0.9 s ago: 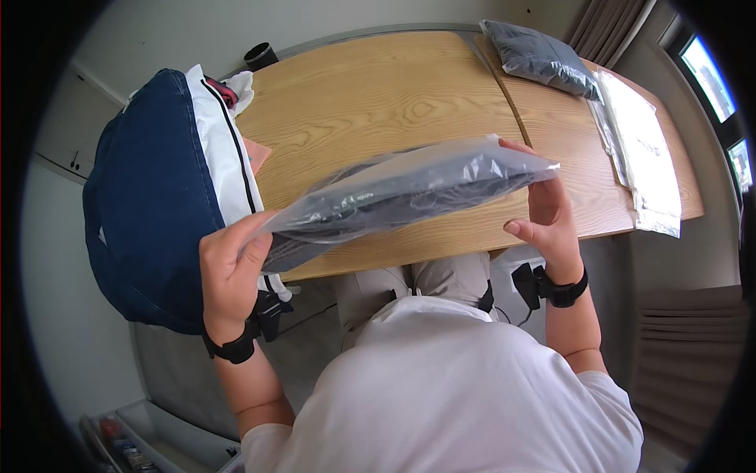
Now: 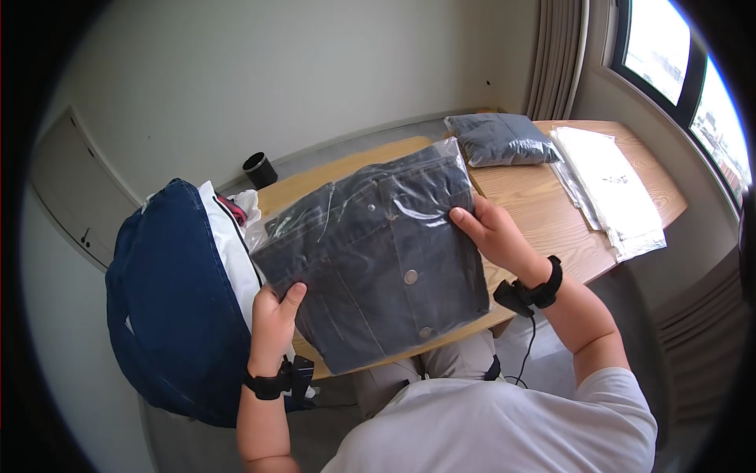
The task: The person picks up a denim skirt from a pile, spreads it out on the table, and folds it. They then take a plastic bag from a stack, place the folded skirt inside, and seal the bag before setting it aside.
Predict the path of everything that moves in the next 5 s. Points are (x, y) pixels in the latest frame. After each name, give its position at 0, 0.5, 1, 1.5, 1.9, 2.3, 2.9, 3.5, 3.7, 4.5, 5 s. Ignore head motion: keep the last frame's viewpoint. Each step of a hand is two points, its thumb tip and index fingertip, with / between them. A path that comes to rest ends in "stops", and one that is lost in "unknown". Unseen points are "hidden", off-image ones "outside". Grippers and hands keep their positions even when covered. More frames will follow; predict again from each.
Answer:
dark denim skirt in clear plastic bag: (372, 260) (402, 293) (402, 286) (406, 293) (408, 291) (403, 283) (407, 289) (408, 288) (411, 284) (408, 285) (404, 228)
left hand: (303, 284)/(300, 267) (377, 321)/(370, 280) (392, 339)/(393, 301) (384, 348)/(371, 307) unknown
right hand: (451, 209)/(447, 212) (438, 317)/(423, 285) (435, 322)/(418, 295) (461, 326)/(454, 293) (445, 318)/(418, 288) (442, 316)/(415, 288) (457, 304)/(435, 277) (474, 328)/(463, 294) (474, 317)/(475, 275) (474, 269)/(438, 268) (450, 216)/(437, 216)

